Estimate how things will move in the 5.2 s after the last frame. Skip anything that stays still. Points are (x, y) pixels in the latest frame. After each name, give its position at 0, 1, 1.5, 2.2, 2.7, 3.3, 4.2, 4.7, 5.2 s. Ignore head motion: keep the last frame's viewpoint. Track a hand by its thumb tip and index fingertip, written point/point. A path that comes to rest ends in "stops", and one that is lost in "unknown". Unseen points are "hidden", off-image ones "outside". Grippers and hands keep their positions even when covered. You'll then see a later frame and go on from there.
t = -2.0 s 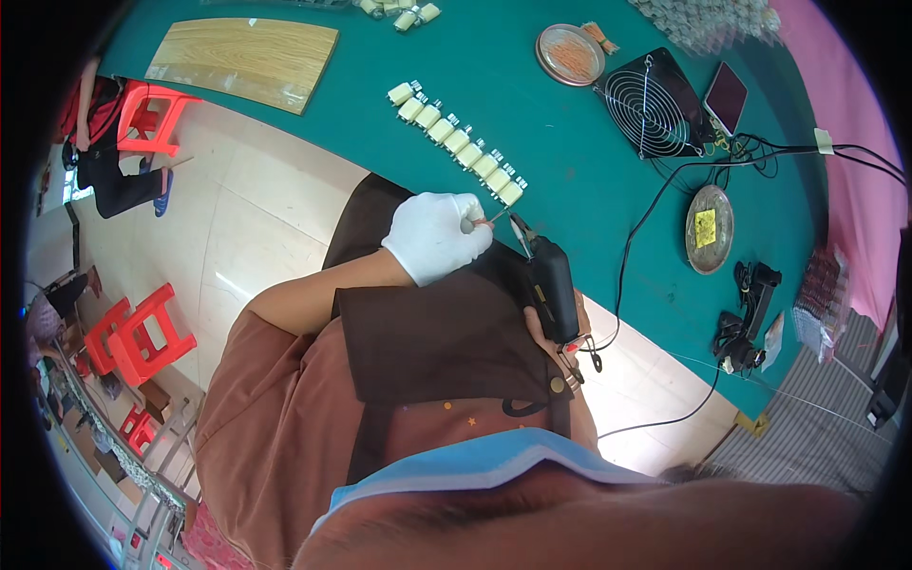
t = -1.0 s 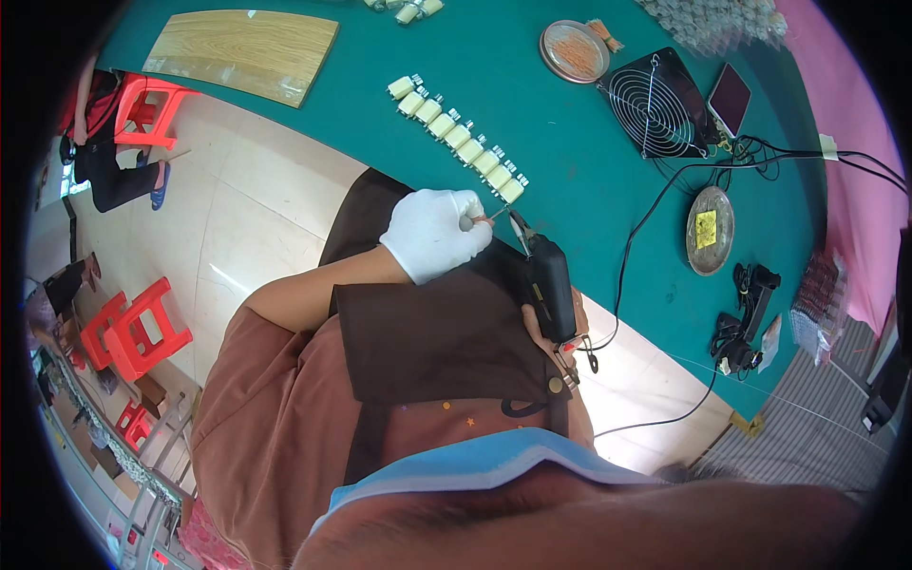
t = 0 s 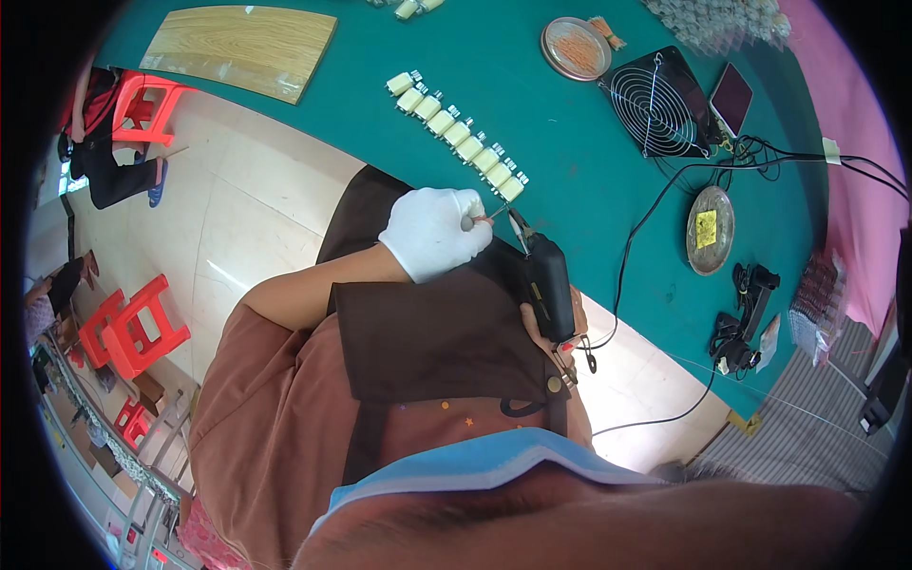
left hand: (482, 227)/(470, 226) (484, 228)/(470, 226) (476, 234)/(465, 231) (474, 213)/(460, 210) stops

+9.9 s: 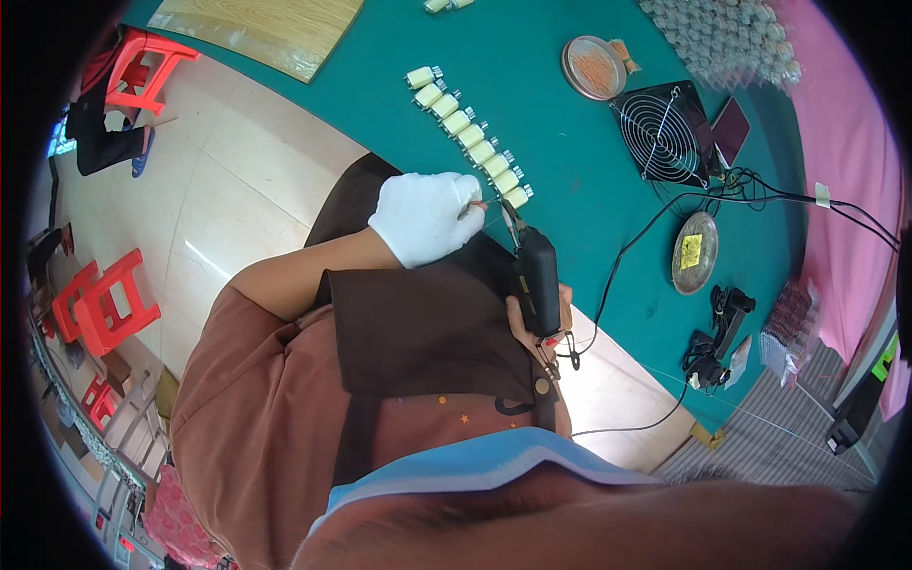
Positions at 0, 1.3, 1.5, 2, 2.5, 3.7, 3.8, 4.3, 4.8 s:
black soldering gun: (537, 275) (538, 276) (539, 276) (538, 276) (537, 276) (589, 270) (603, 264) (623, 247) (608, 248)
thin metal wire lead: hidden hidden hidden hidden hidden hidden hidden (534, 242) (516, 260)
right hand: (504, 298)/(526, 288) (506, 299)/(526, 289) (505, 299)/(526, 290) (504, 299)/(526, 287) (505, 300)/(526, 288) (535, 295)/(544, 280) (554, 286)/(565, 266) (545, 260)/(574, 231) (526, 262)/(558, 237)

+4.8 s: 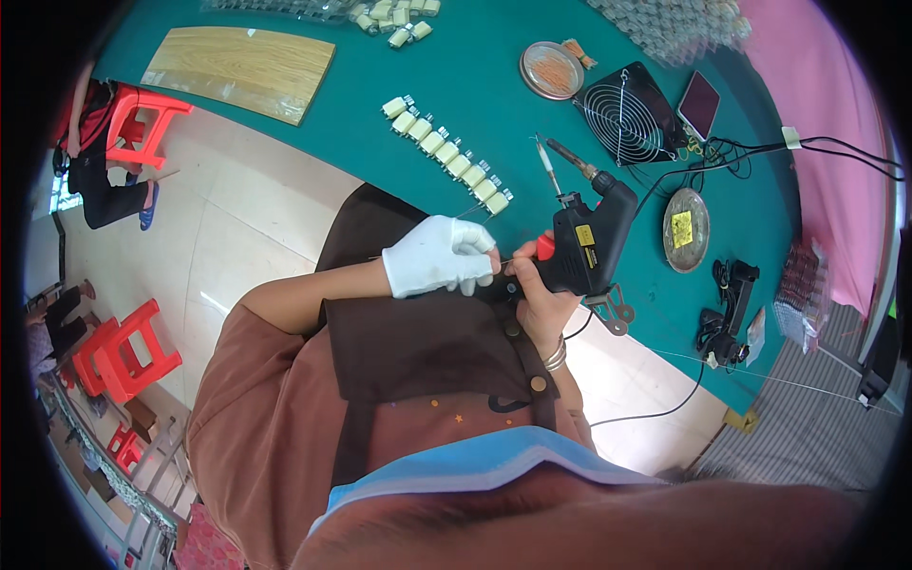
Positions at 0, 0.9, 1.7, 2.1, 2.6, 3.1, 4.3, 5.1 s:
black soldering gun: (591, 237) (529, 270) (533, 269) (532, 268) (540, 273) (536, 272) stops
thin metal wire lead: (506, 261) (465, 205) stops
left hand: (491, 266)/(490, 266) (457, 214)/(444, 215) stops
right hand: (516, 261)/(543, 234) (503, 298)/(523, 281) (504, 301)/(524, 286) (503, 297)/(523, 283) (507, 306)/(523, 290) (506, 302)/(524, 288) stops

